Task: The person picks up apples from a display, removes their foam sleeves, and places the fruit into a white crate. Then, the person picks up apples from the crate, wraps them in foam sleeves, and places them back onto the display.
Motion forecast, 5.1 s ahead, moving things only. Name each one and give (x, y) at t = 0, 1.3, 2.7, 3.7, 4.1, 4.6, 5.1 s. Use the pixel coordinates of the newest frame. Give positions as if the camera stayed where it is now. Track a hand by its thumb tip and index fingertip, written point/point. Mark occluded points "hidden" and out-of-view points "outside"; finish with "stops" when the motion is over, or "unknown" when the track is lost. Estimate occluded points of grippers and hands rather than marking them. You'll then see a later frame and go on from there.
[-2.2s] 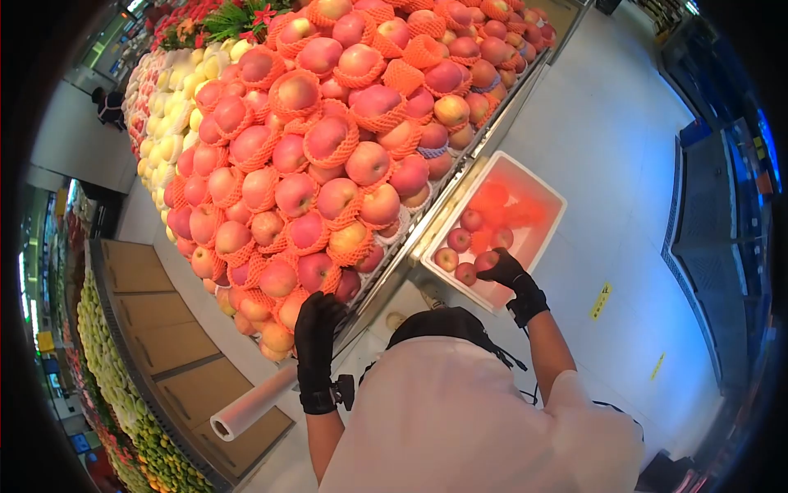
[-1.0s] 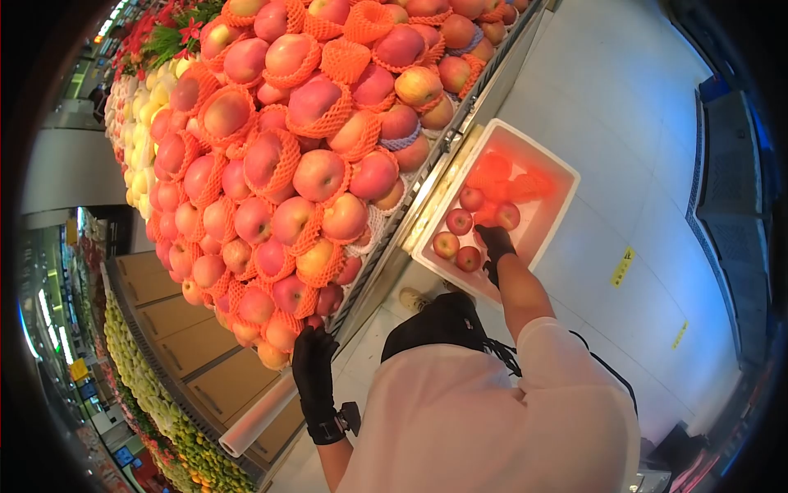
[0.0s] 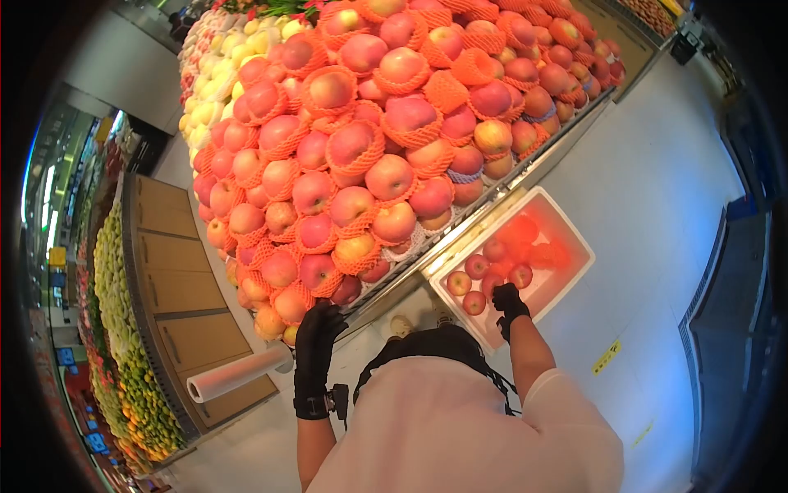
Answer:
red apple: hidden (239, 112) (236, 114) (239, 277) (253, 287) (251, 311) (246, 322)
orange foam net sleeve: hidden (245, 125) (239, 124) (238, 284) (247, 285) (241, 297) (236, 308)
left hand: (314, 314)/(326, 305) (259, 325)/(266, 317) (253, 336)/(258, 325) (250, 299)/(247, 276) (256, 298)/(263, 275) (265, 312)/(269, 291) (250, 317)/(255, 295)
right hand: (491, 287)/(491, 291) (366, 255)/(372, 255) (247, 126)/(248, 91) (257, 274)/(260, 241) (277, 300)/(272, 250) (264, 333)/(260, 277) (260, 339)/(256, 289)

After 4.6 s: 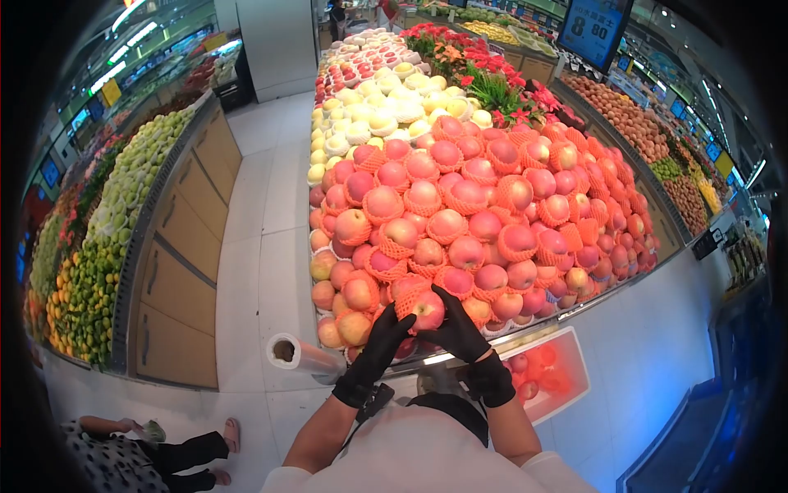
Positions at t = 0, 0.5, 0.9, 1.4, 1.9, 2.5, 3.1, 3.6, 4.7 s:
red apple: (426, 309) (418, 316) (425, 309) (422, 307) (414, 310) (417, 309) (469, 302) (445, 304) (464, 303)
orange foam net sleeve: (410, 293) (401, 300) (404, 297) (399, 299) (394, 299) (391, 305) (388, 315) (380, 320) (394, 318)
left hand: (412, 318)/(413, 303) (389, 315)/(396, 299) (405, 319)/(404, 303) (401, 326)/(401, 317) (401, 331)/(401, 315) (395, 327)/(397, 313) (385, 332)/(391, 319) (377, 334)/(384, 322) (391, 336)/(396, 323)
right hand: (415, 335)/(430, 288) (404, 338)/(425, 295) (411, 333)/(438, 289) (407, 330)/(431, 289) (402, 331)/(429, 290) (407, 330)/(436, 289) (441, 317)/(474, 292) (446, 318)/(448, 293) (441, 318)/(479, 283)

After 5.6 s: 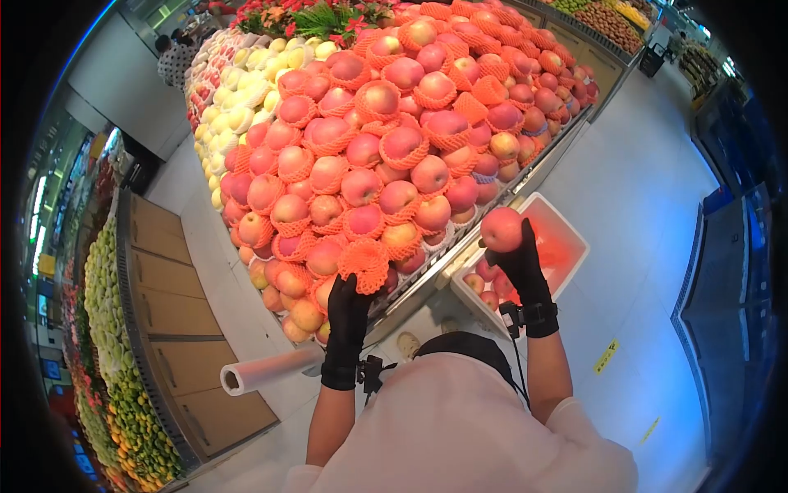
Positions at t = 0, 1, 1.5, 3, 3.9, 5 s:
red apple: (501, 229) (540, 267) (516, 297) (506, 314) stops
orange foam net sleeve: (363, 265) (358, 290) (350, 303) (410, 290) (516, 299) (516, 299)
left hand: (369, 282)/(370, 270) (402, 288)/(402, 274) (392, 297)/(391, 286) (465, 281)/(464, 272) (434, 293)/(432, 283) (381, 306)/(386, 298)
right hand: (502, 229)/(495, 226) (534, 271)/(538, 258) (517, 301)/(515, 290) (534, 268)/(524, 262) (546, 253)/(552, 246) (526, 237)/(524, 246)

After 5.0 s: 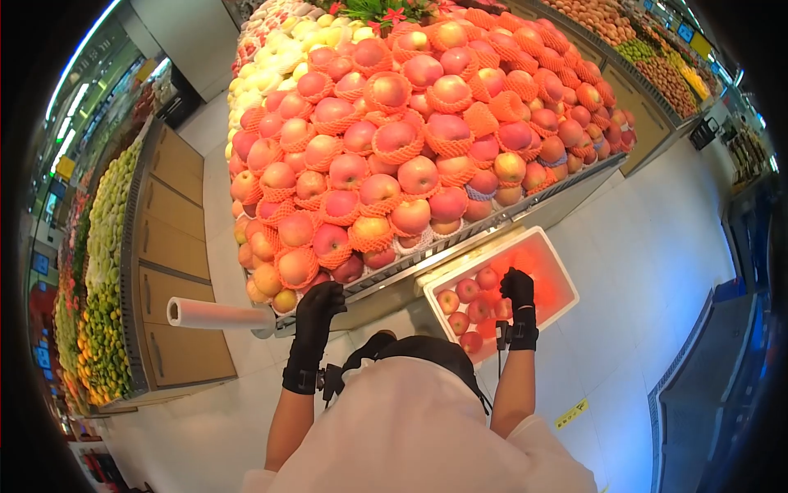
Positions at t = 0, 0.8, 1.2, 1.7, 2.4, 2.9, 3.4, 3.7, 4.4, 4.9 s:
red apple: (394, 137) (394, 137) (394, 137) (394, 137) (394, 137) (393, 139) (393, 140) (386, 129) (317, 214) (317, 214)
orange foam net sleeve: (399, 149) (399, 149) (399, 149) (399, 149) (399, 149) (395, 151) (394, 149) (384, 137) (315, 215) (307, 209)
left hand: (325, 290)/(335, 284) (268, 280)/(281, 275) (258, 277)/(269, 273) (260, 281)/(270, 275) (261, 267)/(270, 262) (260, 270)/(268, 263) (254, 281)/(262, 273) (249, 278)/(257, 270) (289, 211)/(304, 198) (273, 217)/(286, 202)
right hand: (510, 268)/(504, 276) (476, 266)/(476, 265) (456, 262)/(457, 259) (431, 271)/(434, 266) (421, 201)/(441, 180) (380, 163)/(394, 119) (378, 154)/(384, 120) (362, 144)/(375, 108) (296, 237)/(297, 185) (289, 244)/(301, 186)

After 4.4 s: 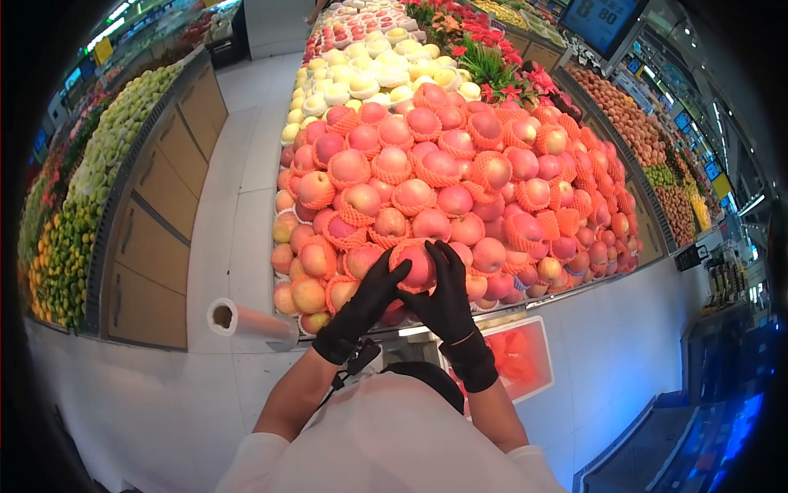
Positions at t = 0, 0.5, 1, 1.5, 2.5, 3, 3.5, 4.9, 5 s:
red apple: (412, 265) (411, 264) (405, 262) (416, 269) (449, 283) (442, 302) (487, 330) (498, 379) (501, 374)
orange foam net sleeve: (405, 263) (398, 253) (391, 246) (393, 264) (345, 290) (347, 299) (350, 296) (375, 288) (377, 291)
left hand: (407, 261)/(413, 249) (388, 260)/(393, 244) (375, 260)/(383, 253) (381, 279)/(383, 265) (330, 306)/(336, 294) (334, 303)/(342, 296) (336, 310)/(343, 298) (382, 294)/(386, 287) (386, 295)/(389, 287)
right hand: (405, 289)/(433, 244) (393, 291)/(428, 242) (387, 285)/(419, 240) (403, 286)/(426, 248) (421, 295)/(444, 282) (416, 313)/(461, 285) (457, 337)/(484, 324) (490, 382)/(502, 373) (495, 376)/(506, 369)

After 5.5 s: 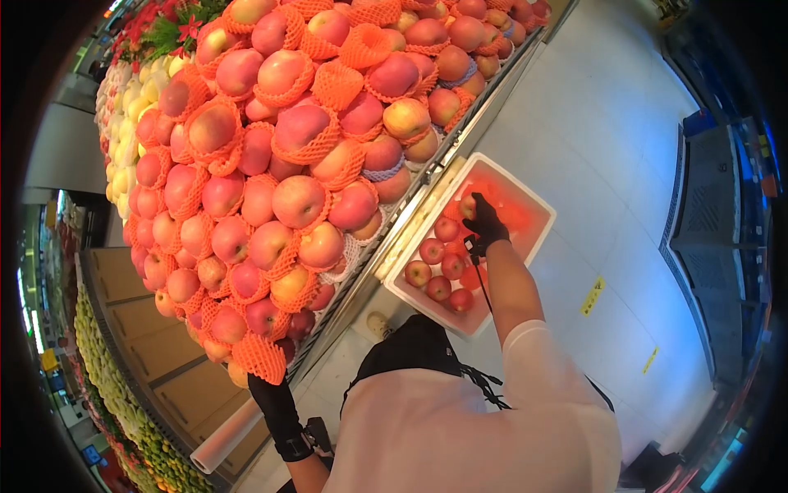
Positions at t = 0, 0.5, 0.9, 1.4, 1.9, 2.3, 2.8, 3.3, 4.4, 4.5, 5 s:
orange foam net sleeve: (260, 356) (265, 357) (302, 337) (375, 326) (478, 246) (474, 235) hidden hidden hidden hidden hidden
left hand: (277, 361)/(264, 349) (268, 361)/(268, 346) (295, 340)/(295, 333) (360, 325)/(357, 312) (333, 339)/(331, 324) (310, 348)/(308, 335) (305, 356)/(303, 343) (280, 362)/(279, 351) (255, 369)/(244, 362) stops
right hand: (461, 214)/(471, 196) (460, 222)/(471, 200) (450, 235)/(449, 243) (383, 321)/(375, 303) (486, 254)/(489, 233) (485, 244)/(491, 229) (471, 252)/(475, 241) (450, 258)/(454, 247) (293, 286)/(298, 279) (277, 281)/(283, 273) (259, 266)/(254, 244)

